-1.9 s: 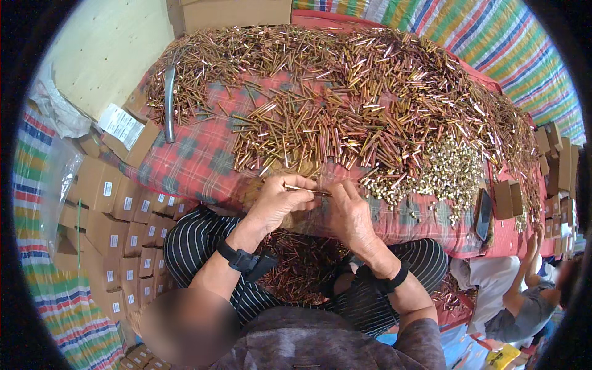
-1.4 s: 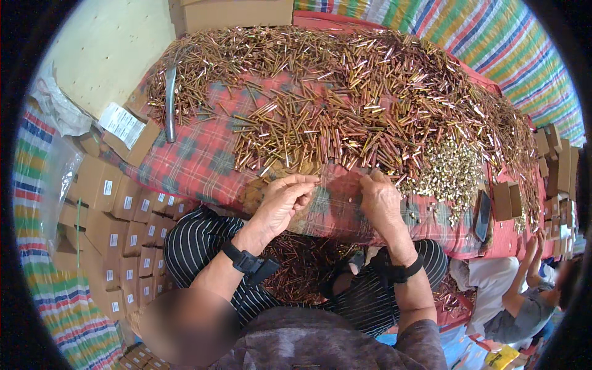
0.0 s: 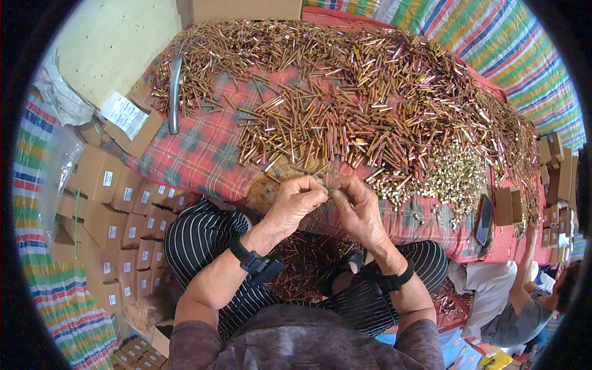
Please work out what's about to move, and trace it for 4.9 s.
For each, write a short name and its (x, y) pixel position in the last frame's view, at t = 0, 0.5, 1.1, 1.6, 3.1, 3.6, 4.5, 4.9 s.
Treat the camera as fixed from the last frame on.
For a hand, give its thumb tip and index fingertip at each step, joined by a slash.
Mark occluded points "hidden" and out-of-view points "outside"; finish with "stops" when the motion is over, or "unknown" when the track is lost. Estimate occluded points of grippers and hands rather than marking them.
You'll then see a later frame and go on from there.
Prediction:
brass-colored anchor bolt: hidden hidden hidden (316, 175) (315, 184) (317, 187) (316, 191) (325, 206)
left hand: (324, 194)/(323, 195) (323, 196)/(323, 196) (331, 221)/(334, 219) (315, 178)/(315, 171) (320, 186)/(327, 183) (320, 187)/(325, 186) (323, 196)/(324, 195) (330, 214)/(332, 212)
right hand: (334, 194)/(334, 188) (331, 198)/(337, 199) (341, 191)/(347, 197) (371, 183)/(367, 176) (354, 199)/(361, 193) (342, 190)/(338, 186) (332, 193)/(339, 197) (344, 185)/(347, 195)

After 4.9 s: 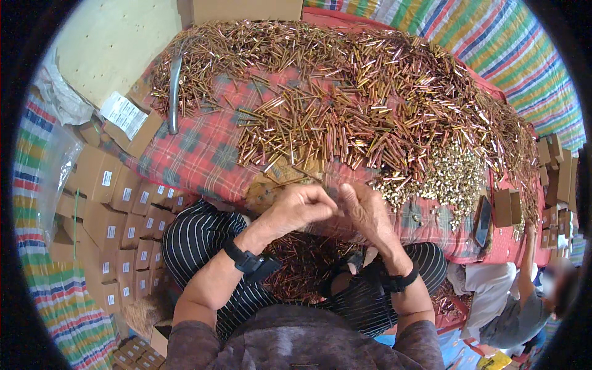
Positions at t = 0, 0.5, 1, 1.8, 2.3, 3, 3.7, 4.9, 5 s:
brass-colored anchor bolt: hidden hidden (317, 183) (310, 180) (315, 185) (310, 186) (317, 189) (328, 213) (328, 231)
copper-colored metal sleeve: hidden hidden (357, 175) (340, 180) hidden hidden hidden hidden hidden
left hand: (330, 216)/(333, 213) (309, 185)/(313, 174) (324, 174)/(321, 173) (310, 177)/(315, 166) (321, 184)/(325, 189) (320, 184)/(324, 186) (325, 190)/(326, 190) (333, 214)/(335, 208) (323, 205)/(323, 196)
right hand: (344, 187)/(347, 196) (390, 182)/(387, 174) (367, 170)/(369, 168) (356, 179)/(355, 178) (368, 180)/(369, 177) (365, 187)/(369, 181) (337, 193)/(337, 186) (341, 192)/(349, 193) (364, 187)/(367, 185)

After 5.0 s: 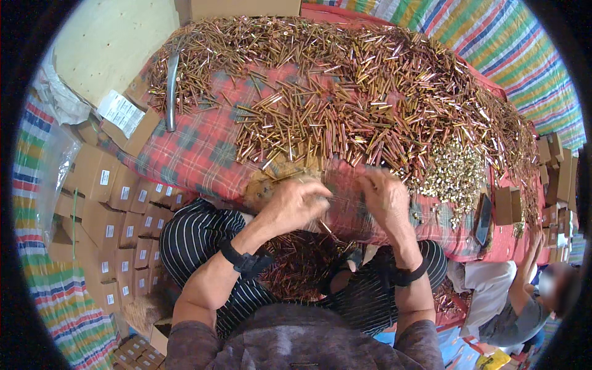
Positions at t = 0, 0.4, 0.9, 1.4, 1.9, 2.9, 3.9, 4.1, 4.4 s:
left hand: (321, 202)/(322, 193) (296, 178)/(294, 171) (306, 172)/(302, 171) (306, 174)/(301, 171) (308, 175)/(305, 171) (318, 185)/(322, 181) (321, 187)/(322, 187) (325, 190)/(325, 188) (325, 192)/(327, 190)
right hand: (363, 184)/(366, 182) (384, 182)/(381, 177) (362, 171)/(362, 168) (358, 176)/(357, 172) (360, 176)/(359, 175) (363, 183)/(363, 174) (334, 188)/(334, 185) (333, 188)/(334, 187) (333, 187)/(337, 192)

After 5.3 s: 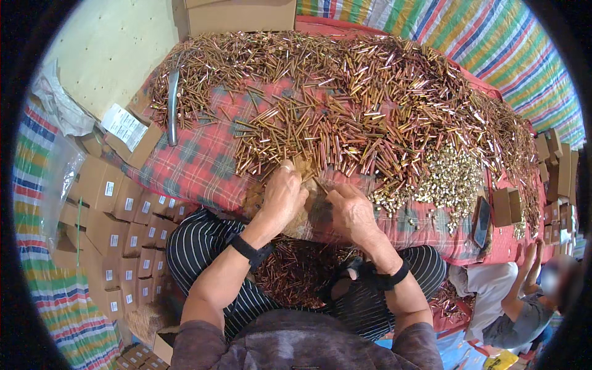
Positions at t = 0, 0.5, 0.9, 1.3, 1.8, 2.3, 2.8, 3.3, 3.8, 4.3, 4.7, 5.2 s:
brass-colored anchor bolt: hidden (300, 183) (296, 193) (307, 184) (309, 196) (311, 193) (308, 193) (311, 197) (314, 200) (313, 259) hidden hidden
copper-colored metal sleeve: hidden hidden hidden (336, 185) (326, 194) hidden hidden hidden hidden hidden hidden hidden
brass-colored anchor bolt: (321, 186) (319, 198) (319, 198) (319, 198) (319, 198) (319, 198) (319, 198) hidden hidden hidden (313, 187) (316, 193)
copper-colored metal sleeve: hidden hidden hidden hidden hidden hidden hidden hidden hidden hidden (352, 180) (337, 187)
left hand: (300, 188)/(295, 183) (307, 188)/(306, 186) (306, 193)/(306, 187) (310, 187)/(314, 183) (314, 198)/(321, 191) (317, 195)/(324, 194) (315, 193)/(319, 190) (316, 198)/(318, 198) (319, 202)/(318, 204) (328, 213)/(324, 210) (310, 195)/(312, 184) (322, 198)/(326, 193)
right hand: (338, 208)/(333, 199) (340, 192)/(343, 183) (348, 175)/(356, 174) (346, 192)/(347, 185) (347, 197)/(341, 188) (363, 190)/(365, 185) (359, 196)/(364, 191) (331, 201)/(330, 195) (327, 199)/(333, 203) (347, 181)/(357, 185) (355, 184)/(356, 169) (333, 195)/(339, 167)

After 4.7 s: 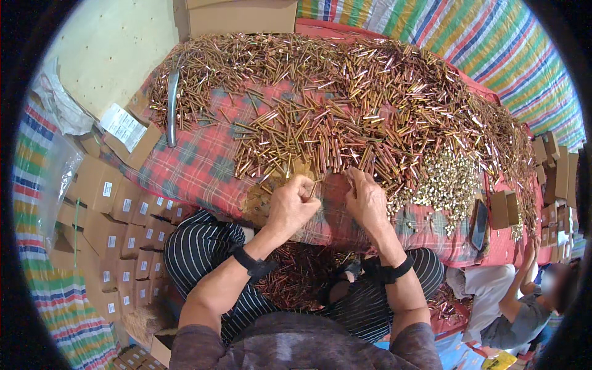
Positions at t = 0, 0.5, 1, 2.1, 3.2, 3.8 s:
copper-colored metal sleeve: (352, 183) (337, 190) (344, 187) hidden hidden hidden
left hand: (310, 198)/(311, 187) (321, 200)/(326, 196) (322, 201)/(329, 196) (314, 195)/(319, 191) (315, 201)/(316, 201) (320, 206)/(321, 204)
right hand: (354, 187)/(356, 172) (333, 198)/(339, 170) (340, 188)/(344, 174) (352, 196)/(355, 192) (329, 203)/(328, 198) (328, 197)/(331, 200)

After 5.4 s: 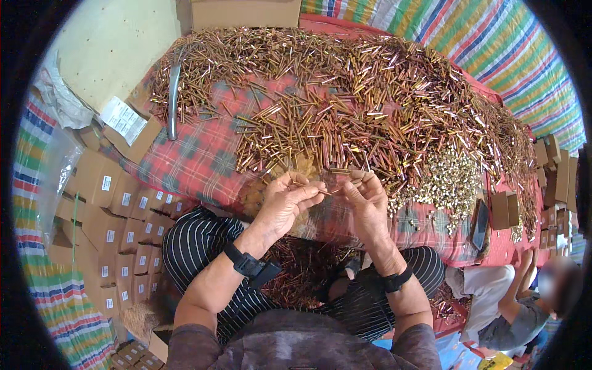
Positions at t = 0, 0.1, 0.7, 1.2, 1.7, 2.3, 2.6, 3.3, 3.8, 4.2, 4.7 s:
brass-colored anchor bolt: (313, 189) (313, 189) (317, 195) (313, 193) (313, 195) (310, 198) (311, 200) (312, 198) (313, 201) stops
left hand: (312, 187)/(307, 181) (311, 186)/(305, 182) (318, 193)/(326, 196) (314, 192)/(319, 189) (317, 195)/(318, 194) (318, 200)/(318, 199) (321, 203)/(321, 201) (318, 202)/(317, 200) (316, 201)/(316, 200) stops
right hand: (347, 183)/(351, 174) (347, 184)/(350, 176) (334, 193)/(331, 186) (352, 201)/(353, 193) (337, 198)/(332, 192) (331, 198)/(338, 203) (331, 198)/(337, 207) (327, 202)/(329, 214) (326, 209)/(325, 203) stops

